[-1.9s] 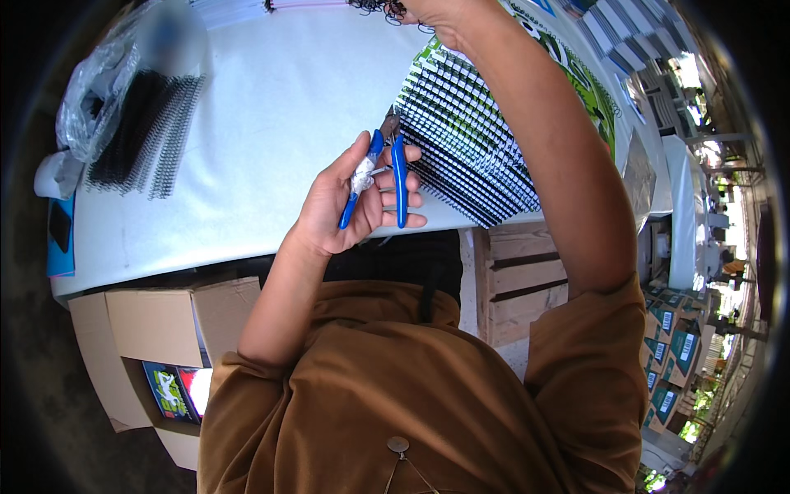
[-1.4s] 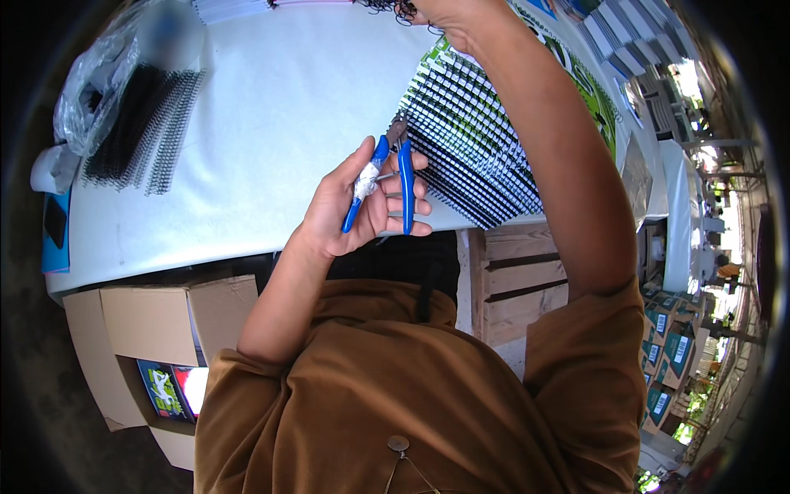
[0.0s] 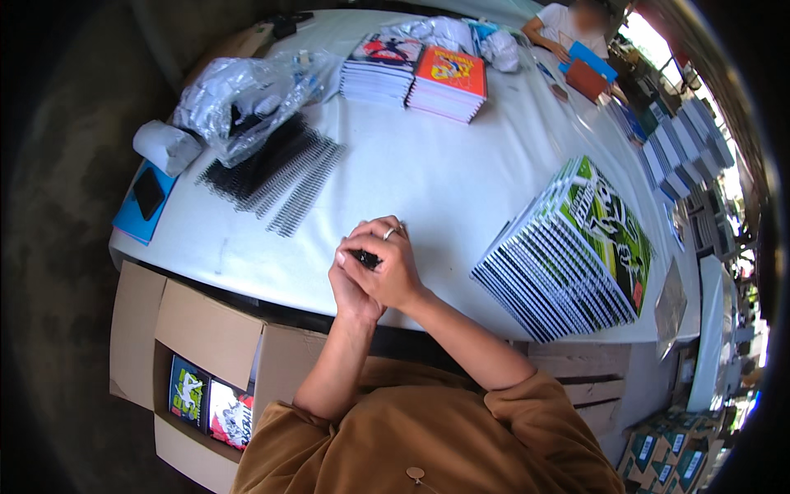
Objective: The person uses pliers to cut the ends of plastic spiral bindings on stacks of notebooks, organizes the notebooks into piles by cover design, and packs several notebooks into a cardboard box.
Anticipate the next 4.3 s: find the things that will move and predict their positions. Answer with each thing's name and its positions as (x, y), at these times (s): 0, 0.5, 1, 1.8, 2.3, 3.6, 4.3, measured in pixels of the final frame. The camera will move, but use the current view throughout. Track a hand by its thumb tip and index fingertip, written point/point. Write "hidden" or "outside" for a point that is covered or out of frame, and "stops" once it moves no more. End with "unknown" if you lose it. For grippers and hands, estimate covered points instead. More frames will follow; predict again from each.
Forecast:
blue-handled cutting pliers: (392, 238) (386, 240) (386, 240) (386, 240) (386, 240) (474, 282) (477, 267)
stack of green soccer notebooks: (578, 241) (578, 241) (555, 235) (539, 226) (556, 229) stops
stack of black notebooks: (518, 296) (518, 296) (493, 286) (480, 287) (500, 281) (521, 304) (521, 304)
left hand: (342, 236)/(370, 219) (241, 125)/(271, 119) (490, 271)/(471, 256) (460, 273)/(447, 255) (438, 166)/(459, 172) (468, 266)/(505, 278) (466, 242)/(496, 274)
right hand: (344, 247)/(344, 225) (704, 314)/(714, 263) (597, 239)/(575, 233) (586, 244)/(571, 228) (602, 337)/(612, 306) (471, 226)/(476, 215) (483, 214)/(475, 211)

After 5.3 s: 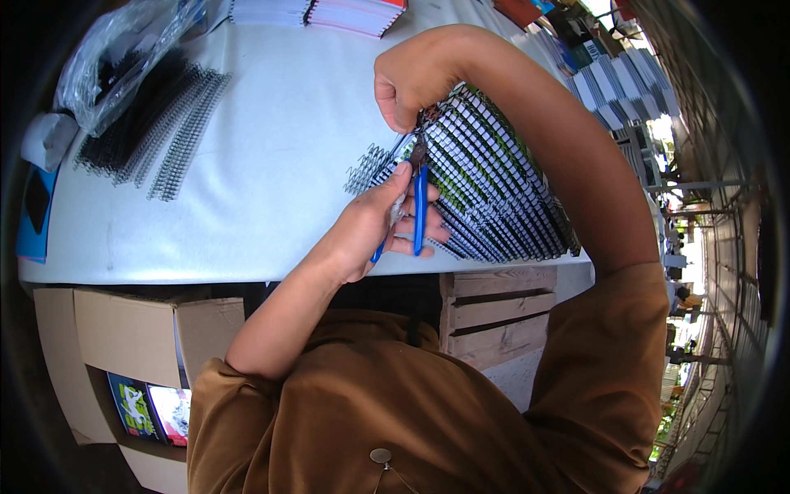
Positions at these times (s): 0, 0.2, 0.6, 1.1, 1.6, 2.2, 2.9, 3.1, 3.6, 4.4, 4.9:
blue-handled cutting pliers: (412, 190) (411, 196) (412, 196) (420, 190) (422, 183) (428, 185) (447, 185) (443, 172) (429, 160) (453, 180) (444, 154)
bunch of black spiral offcuts: hidden hidden hidden (412, 122) (400, 116) (393, 105) (380, 82) (381, 73) (418, 26) (522, 125) (513, 134)
left hand: (392, 160)/(431, 199) (396, 167)/(439, 207) (393, 164)/(443, 204) (401, 155)/(442, 194) (403, 145)/(448, 186) (404, 146)/(453, 191) (427, 139)/(474, 190) (418, 128)/(472, 180) (446, 165)/(419, 177) (425, 142)/(491, 186) (434, 152)/(453, 192)
right hand: (413, 128)/(403, 123) (413, 123)/(411, 113) (400, 131)/(409, 111) (392, 124)/(402, 104) (384, 112)/(394, 96) (374, 102)/(383, 85) (359, 75)/(375, 71) (359, 59)/(374, 60) outside/(404, 12) (485, 146)/(466, 103) (475, 156)/(468, 98)

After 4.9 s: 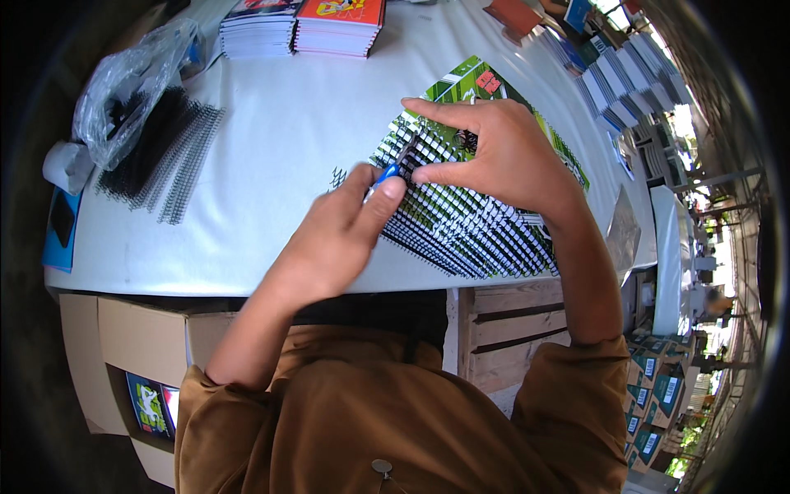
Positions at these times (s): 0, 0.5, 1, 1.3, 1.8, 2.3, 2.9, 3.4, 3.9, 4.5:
blue-handled cutting pliers: (390, 173) (371, 178) (368, 189) (362, 194) (358, 222) (354, 198) (350, 222) (353, 219) (347, 224) (359, 213)
left hand: (374, 173)/(410, 210) (383, 179)/(374, 190) (373, 188)/(371, 203) (371, 194)/(377, 211) (345, 188)/(398, 221) (339, 188)/(391, 221) (332, 182)/(394, 216) (336, 182)/(393, 220) (330, 190)/(384, 220) (360, 204)/(373, 218)
right hand: (425, 170)/(414, 110) (427, 161)/(413, 113) (427, 176)/(414, 102) (427, 176)/(414, 104) (430, 179)/(415, 105) (429, 180)/(414, 106) (437, 176)/(409, 101) stops

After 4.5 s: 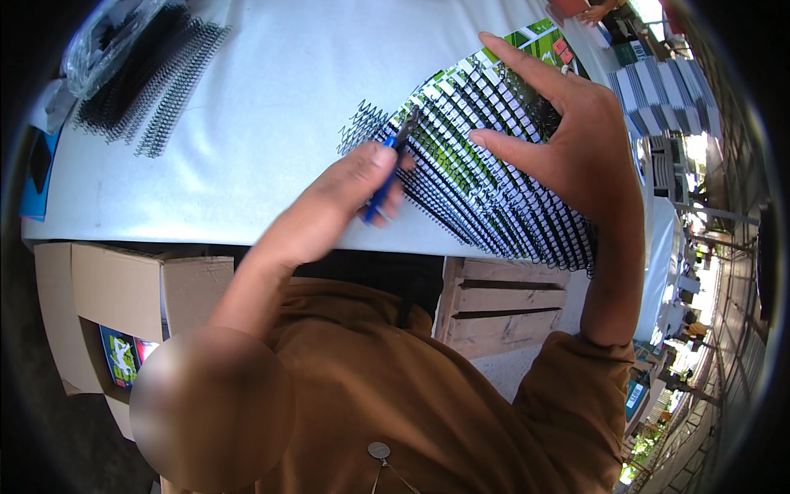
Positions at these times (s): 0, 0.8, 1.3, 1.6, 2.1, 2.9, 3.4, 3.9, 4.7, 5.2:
blue-handled cutting pliers: (391, 158) (387, 139) (377, 179) (377, 147) (363, 181) (223, 135) (212, 145) stops
stack of green soccer notebooks: (517, 138) (517, 138) (517, 138) (517, 138) (517, 138) (517, 138) (517, 138) (517, 138) (531, 130) (543, 121)
bunch of black spiral offcuts: (547, 116) (545, 116) (544, 117) (543, 114) (546, 116) (631, 239) (183, 177) hidden hidden hidden
left hand: (387, 147)/(395, 166) (394, 143)/(380, 164) (349, 129)/(419, 176) (381, 153)/(363, 172) (340, 145)/(406, 184) (248, 140)/(218, 122) (163, 155)/(190, 115) (136, 25)/(182, 13) (512, 221)/(428, 115) (560, 186)/(467, 132)
right hand: (495, 133)/(484, 41) (493, 133)/(484, 41) (493, 133)/(486, 42) (493, 132)/(484, 41) (494, 135)/(487, 42) (458, 200)/(454, 35) (156, 180)/(131, 141) (725, 171)/(707, 114) (601, 82)/(543, 83) (600, 85)/(545, 70)

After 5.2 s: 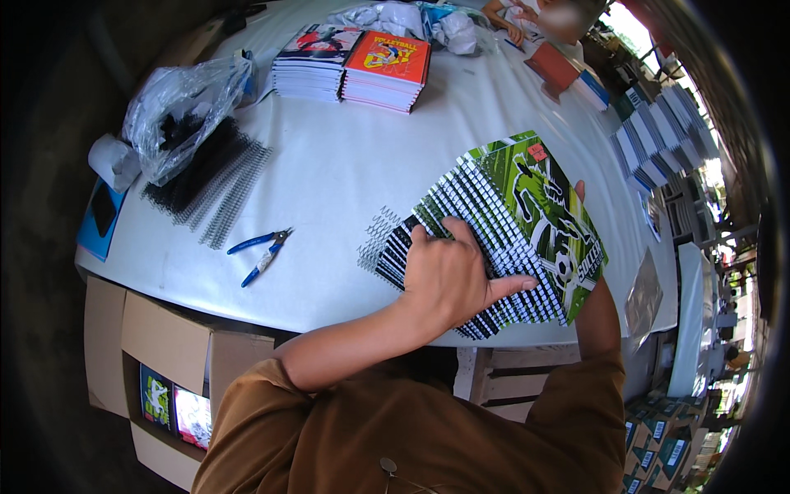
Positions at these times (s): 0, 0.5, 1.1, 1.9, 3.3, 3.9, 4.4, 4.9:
stack of green soccer notebooks: (518, 226) (536, 232) (605, 232) (538, 108) (459, 87) (460, 87) (443, 83) (424, 77)
left hand: (527, 283)/(451, 249) (529, 229)/(466, 199) (544, 270)/(504, 113) (506, 120)/(491, 97) (420, 156)/(425, 135) (423, 161)/(430, 136) (430, 167)/(435, 139) (422, 164)/(429, 137)
right hand: (576, 172)/(526, 173) (589, 221)/(549, 204) (624, 282)/(603, 245) (557, 163)/(537, 152) (487, 88)/(474, 89) (492, 89)/(477, 90) (474, 85)/(462, 85) (452, 74)/(443, 76)

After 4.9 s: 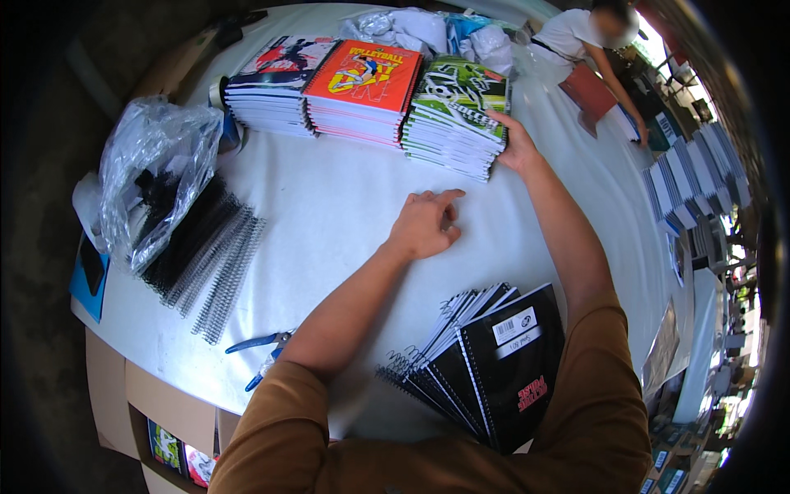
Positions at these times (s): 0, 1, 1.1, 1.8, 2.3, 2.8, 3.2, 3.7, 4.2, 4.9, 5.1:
blue-handled cutting pliers: (265, 351) (265, 351) (265, 351) (265, 351) (265, 351) (309, 384) (398, 409) stops
stack of green soccer notebooks: (456, 116) (464, 154) stops
stack of black notebooks: (494, 366) (500, 362) (505, 364) (489, 355) (492, 346) (479, 410) stops
left hand: (450, 232)/(461, 197) (476, 321)/(466, 304) (468, 323)/(452, 311) (391, 345)/(396, 343) (354, 335)/(349, 317) (305, 377)/(329, 373) (394, 388)/(423, 397) (388, 379)/(420, 400) (389, 376)/(416, 396) (386, 380)/(416, 402) (386, 381)/(416, 402)
right hand: (489, 111)/(476, 110) (479, 426)/(540, 407) (494, 428)/(548, 409) (504, 422)/(536, 399) (533, 411)/(537, 389) (542, 449)/(583, 411) (383, 354)/(390, 330) (386, 342)/(388, 330) (386, 344)/(385, 336) (388, 346)/(385, 335) (395, 349)/(394, 335)

